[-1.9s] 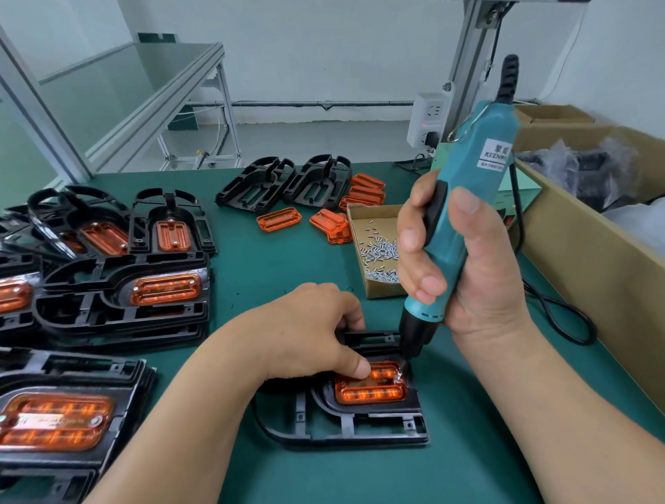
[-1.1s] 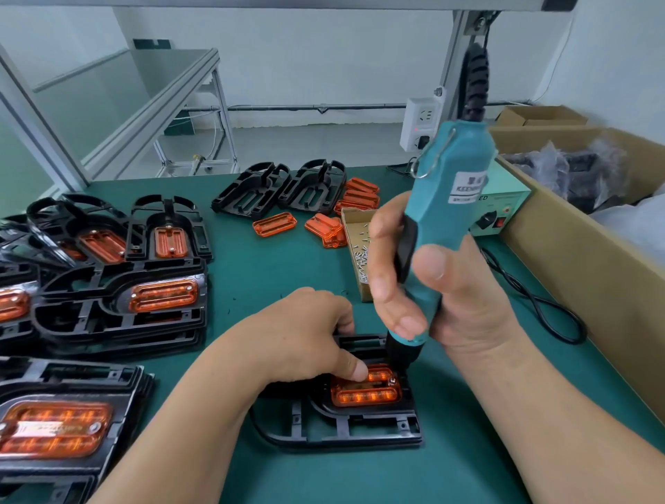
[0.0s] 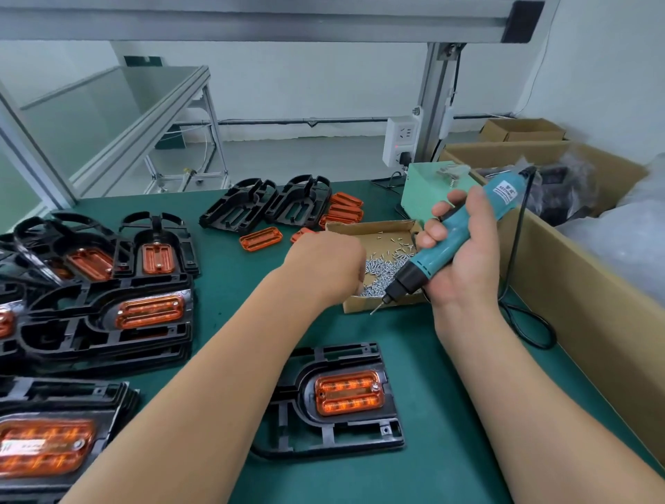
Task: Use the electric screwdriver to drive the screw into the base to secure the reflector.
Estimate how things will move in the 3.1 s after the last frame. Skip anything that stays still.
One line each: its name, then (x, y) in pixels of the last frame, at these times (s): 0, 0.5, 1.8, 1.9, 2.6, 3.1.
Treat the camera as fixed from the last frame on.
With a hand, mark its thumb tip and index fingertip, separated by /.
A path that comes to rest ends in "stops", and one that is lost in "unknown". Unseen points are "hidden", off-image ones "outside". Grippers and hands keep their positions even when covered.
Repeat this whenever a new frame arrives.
left hand: (360, 282)/(356, 278) (369, 272)/(354, 278) (356, 314)/(360, 300) (354, 313)/(361, 300) (355, 311)/(359, 300) (358, 323)/(359, 303)

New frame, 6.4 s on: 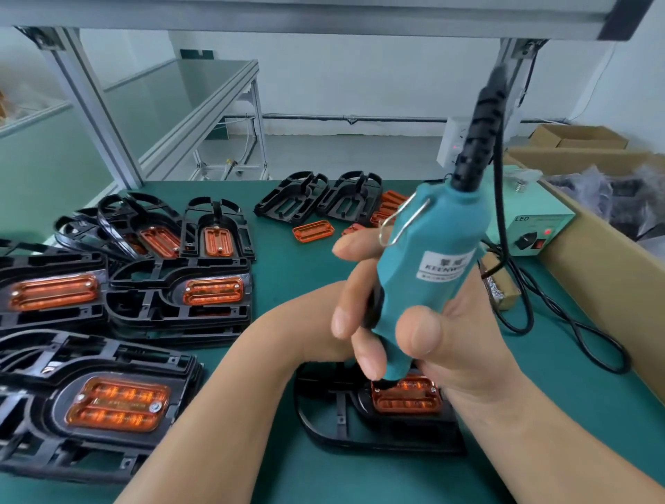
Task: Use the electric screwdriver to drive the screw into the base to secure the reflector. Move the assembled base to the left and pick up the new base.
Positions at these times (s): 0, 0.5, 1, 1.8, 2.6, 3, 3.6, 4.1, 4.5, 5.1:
teal electric screwdriver: hidden (515, 235) (517, 247) (514, 247) (514, 247) (512, 247) (509, 249) stops
black plastic base with orange reflector: hidden (376, 388) (378, 387) (228, 267) (170, 289) stops

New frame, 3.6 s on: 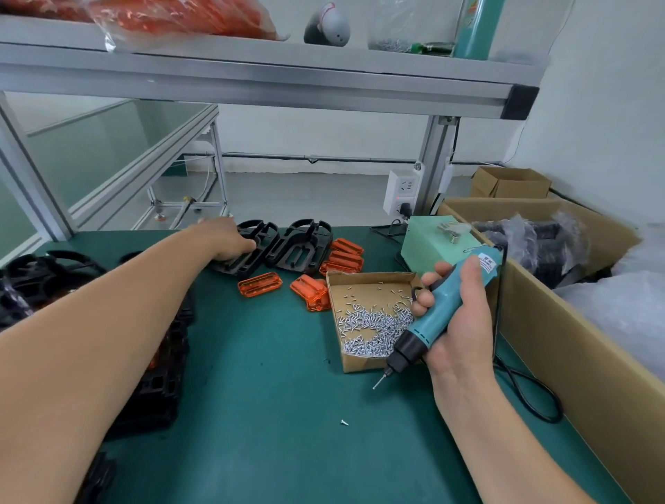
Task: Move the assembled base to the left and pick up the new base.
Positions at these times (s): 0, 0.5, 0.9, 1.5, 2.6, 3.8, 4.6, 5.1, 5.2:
black plastic base: (245, 247) (246, 247) (247, 246) (240, 240) (265, 460) (267, 488) outside stops
orange reflector: (260, 284) (260, 284) (260, 284) (260, 284) (260, 284) (260, 284) (268, 286) (272, 295) (278, 294)
left hand: (256, 241)/(224, 233) (246, 251)/(221, 253) (236, 254)/(218, 250) (203, 238)/(208, 244) (275, 406)/(326, 423) outside/(323, 405) (259, 273)/(250, 282) (243, 298)/(251, 302) (257, 304)/(256, 307)

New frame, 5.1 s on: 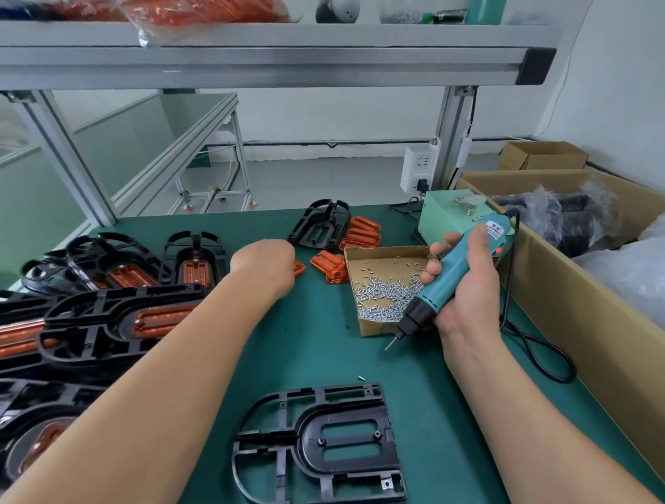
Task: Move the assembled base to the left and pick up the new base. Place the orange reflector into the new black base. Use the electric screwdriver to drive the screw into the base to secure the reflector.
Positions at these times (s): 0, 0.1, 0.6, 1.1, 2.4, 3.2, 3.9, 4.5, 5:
orange reflector: (294, 269) (299, 268) (353, 366) (348, 371) (348, 427) (358, 440) stops
small silver screw: (362, 378) (362, 378) (362, 378) (362, 378) (362, 378) (362, 378) (364, 378) (366, 362) (368, 348)
left hand: (267, 270)/(275, 274) (280, 275)/(279, 277) (348, 391)/(359, 348) (348, 401)/(351, 352) (349, 412)/(346, 368) (366, 432)/(351, 390) (361, 371)/(365, 366) (357, 345)/(376, 342) (363, 351)/(367, 343)

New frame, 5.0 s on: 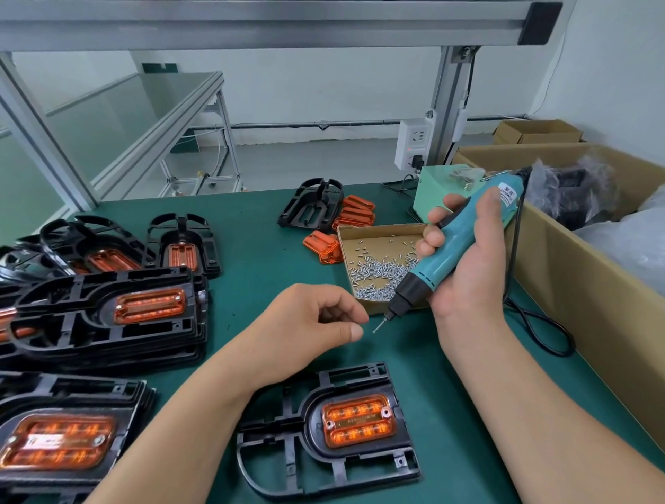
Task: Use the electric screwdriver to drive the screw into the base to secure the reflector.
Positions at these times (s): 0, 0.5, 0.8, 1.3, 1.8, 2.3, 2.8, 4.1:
small silver screw: (364, 327) (370, 326) (368, 328) (367, 327) (366, 328) (366, 327) (364, 322) (380, 358)
left hand: (359, 331)/(364, 323) (360, 342)/(366, 333) (361, 335)/(368, 328) (369, 335)/(370, 320) (362, 333)/(367, 314) (360, 330)/(367, 312) (355, 326)/(368, 308) (353, 402)/(356, 360)
right hand: (484, 193)/(445, 204) (491, 190)/(449, 201) (494, 189)/(451, 200) (490, 188)/(449, 200) (486, 188)/(446, 201) (488, 188)/(449, 201) (477, 188)/(445, 204) (465, 192)/(433, 205)

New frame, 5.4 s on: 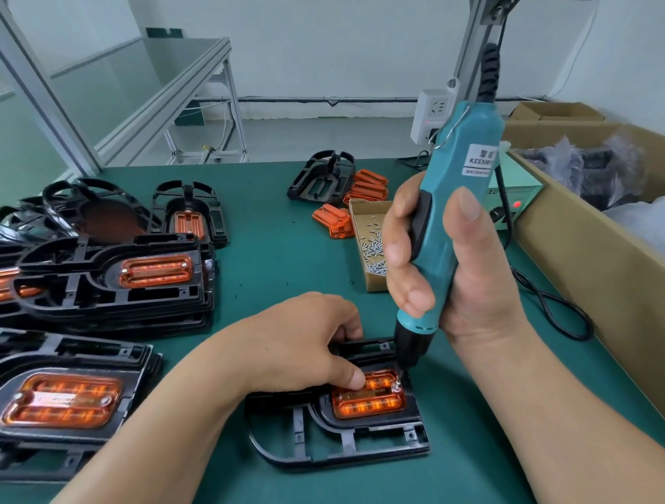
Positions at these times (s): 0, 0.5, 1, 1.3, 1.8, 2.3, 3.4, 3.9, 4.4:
teal electric screwdriver: (445, 223) (437, 229) (426, 237) (433, 233) (475, 211) (497, 217) (491, 218) (489, 213) (482, 211)
black plastic base: (338, 407) (338, 408) (337, 408) (338, 407) (338, 405) (348, 391) stops
orange reflector: (368, 394) (369, 394) (369, 395) (369, 395) (369, 393) (377, 380) stops
left hand: (366, 379)/(359, 343) (365, 378)/(360, 343) (367, 377)/(360, 348) (369, 377)/(368, 325) (367, 375)/(356, 341) (370, 276)/(368, 280) (373, 242)/(381, 253) (374, 297)/(386, 285) (378, 301)/(378, 288)
right hand: (449, 190)/(392, 210) (411, 256)/(356, 242) (380, 280)/(354, 265) (410, 254)/(347, 237) (485, 184)/(402, 178) (531, 167)/(496, 176) (520, 168)/(487, 178) (526, 162)/(486, 172) (528, 160)/(482, 170)

